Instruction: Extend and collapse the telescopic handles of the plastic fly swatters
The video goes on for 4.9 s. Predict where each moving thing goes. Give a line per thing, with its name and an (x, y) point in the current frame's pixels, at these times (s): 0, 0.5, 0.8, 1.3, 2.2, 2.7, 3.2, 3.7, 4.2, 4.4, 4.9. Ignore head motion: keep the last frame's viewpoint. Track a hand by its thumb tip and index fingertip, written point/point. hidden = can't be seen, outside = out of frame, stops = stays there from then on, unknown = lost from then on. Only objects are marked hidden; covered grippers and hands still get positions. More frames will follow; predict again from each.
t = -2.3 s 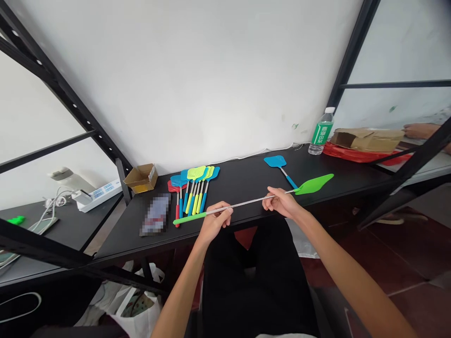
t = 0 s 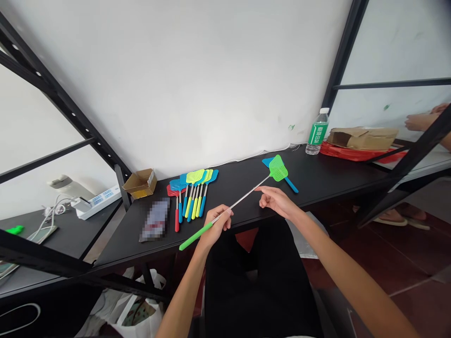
green telescopic fly swatter: (242, 198) (242, 199) (248, 198) (250, 200) (251, 200) (251, 201) (250, 201) (259, 204) (262, 206) stops
left hand: (231, 209)/(232, 217) (231, 208)/(234, 219) (219, 204)/(231, 220) (226, 207)/(231, 224) (223, 205)/(227, 225) (226, 206)/(229, 225) (230, 210)/(231, 218) (234, 215)/(232, 215) (239, 218)/(239, 219) (238, 217)/(239, 221) (237, 216)/(239, 224)
right hand: (262, 189)/(254, 190) (263, 189)/(256, 189) (266, 187)/(260, 194) (265, 187)/(260, 195) (263, 190)/(254, 185) (265, 189)/(254, 187) (265, 189)/(255, 196) (264, 191)/(257, 204) (256, 203)/(253, 216) stops

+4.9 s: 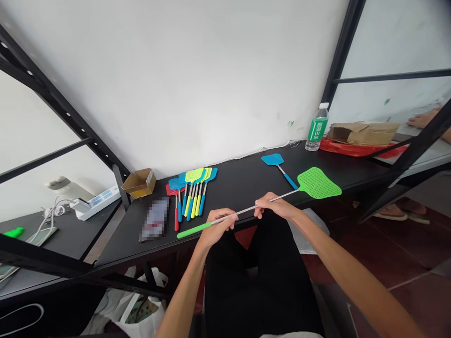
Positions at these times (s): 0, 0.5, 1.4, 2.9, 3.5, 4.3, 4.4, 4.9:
green telescopic fly swatter: (259, 206) (259, 204) (253, 204) (267, 191) (268, 196) (274, 204) (274, 204) (285, 205)
left hand: (236, 215)/(238, 222) (234, 210)/(234, 224) (227, 209)/(229, 222) (144, 218)/(152, 219) (189, 224)/(188, 212) (237, 222)/(236, 220) (238, 223)/(235, 224) (235, 225)/(234, 233)
right hand: (255, 201)/(254, 216) (255, 201)/(253, 212) (257, 200)/(255, 210) (263, 185)/(261, 194) (261, 189)/(258, 199) (246, 202)/(253, 231) (245, 205)/(253, 233) (248, 210)/(251, 234)

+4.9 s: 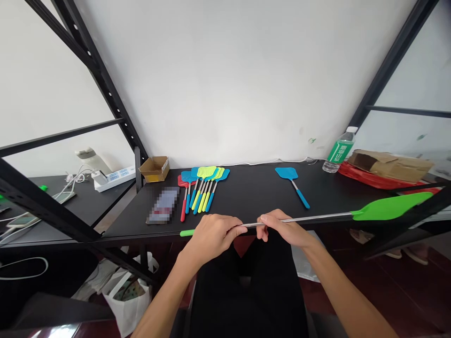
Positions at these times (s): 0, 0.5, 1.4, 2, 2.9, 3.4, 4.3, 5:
green telescopic fly swatter: (300, 220) (301, 221) (304, 220) (299, 219) (314, 227) (316, 230) (321, 231) (323, 232)
left hand: (245, 227)/(241, 235) (244, 229)/(242, 239) (243, 228)/(237, 242) (234, 221)/(231, 225) (243, 235)/(236, 243) (245, 237)/(239, 246) (244, 238)/(238, 251) (239, 238)/(228, 252)
right hand: (260, 216)/(259, 240) (263, 219)/(261, 241) (269, 221)/(264, 239) (267, 207)/(256, 234) (268, 222)/(275, 255) (273, 226)/(279, 256) (282, 230)/(285, 256) (298, 232)/(297, 256)

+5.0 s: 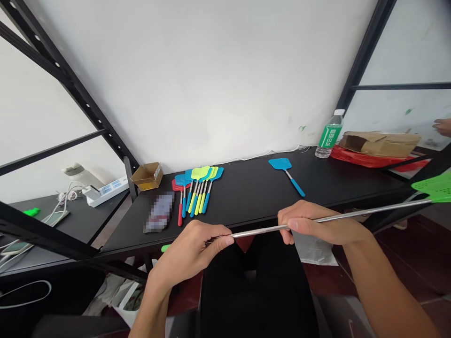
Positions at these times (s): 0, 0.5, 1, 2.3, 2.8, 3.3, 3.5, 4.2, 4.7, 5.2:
green telescopic fly swatter: (314, 222) (312, 219) (306, 211) (315, 226) (318, 225) (316, 223) (308, 221) (288, 214) (302, 216) (306, 215)
left hand: (232, 238)/(224, 253) (229, 236)/(220, 253) (225, 226)/(225, 225) (236, 239)/(237, 243) (233, 238)/(231, 246) (230, 235)/(229, 239) (225, 231)/(225, 229) (221, 225)/(222, 222) (224, 229)/(215, 243) (221, 230)/(210, 247)
right hand: (289, 225)/(292, 248) (291, 221)/(295, 244) (272, 206)/(266, 232) (256, 229)/(264, 252) (263, 230)/(269, 252) (261, 229)/(265, 247) (259, 226)/(258, 241) (250, 209)/(258, 240) (256, 214)/(261, 244) (260, 216)/(264, 245)

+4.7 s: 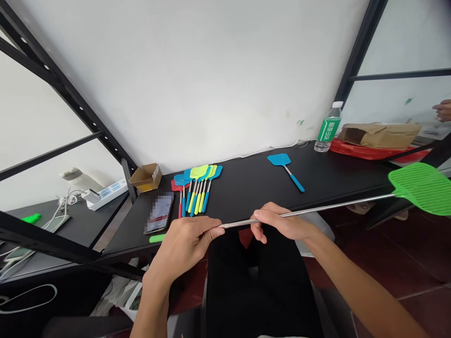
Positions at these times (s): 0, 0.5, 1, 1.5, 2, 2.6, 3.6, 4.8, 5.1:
green telescopic fly swatter: (300, 212) (304, 212) (307, 212) (311, 212) (315, 210) (313, 209) (219, 187) (233, 218) (233, 225)
left hand: (222, 229)/(213, 242) (219, 230)/(208, 247) (216, 229)/(208, 248) (213, 230)/(204, 249) (209, 229)/(198, 249) (207, 229)/(197, 247) (151, 218)/(149, 213) (149, 235)/(154, 229) (148, 231)/(154, 230)
right hand: (253, 212)/(259, 242) (257, 214)/(262, 242) (259, 217)/(264, 242) (264, 218)/(268, 241) (271, 216)/(274, 239) (272, 216)/(274, 236) (373, 147)/(359, 137) (408, 188)/(381, 175) (415, 199)/(365, 185)

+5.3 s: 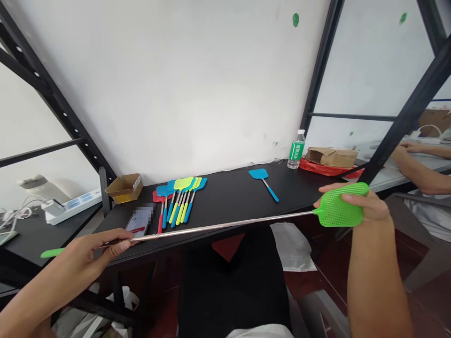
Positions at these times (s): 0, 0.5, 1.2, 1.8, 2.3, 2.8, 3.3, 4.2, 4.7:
green telescopic fly swatter: (213, 226) (206, 223) (194, 216) (190, 216) (190, 203) (204, 205) (221, 205) (207, 207) (194, 212)
left hand: (131, 242)/(134, 240) (121, 241)/(123, 237) (105, 233)/(112, 226) (105, 234)/(113, 227) (82, 243)/(88, 235) (106, 239)/(109, 231) (117, 243)/(123, 232) (109, 239)/(116, 226) (110, 236)/(121, 226)
right hand: (341, 194)/(320, 190) (331, 190)/(314, 187) (323, 183)/(308, 178) (317, 181)/(302, 178) (341, 163)/(329, 157) unknown

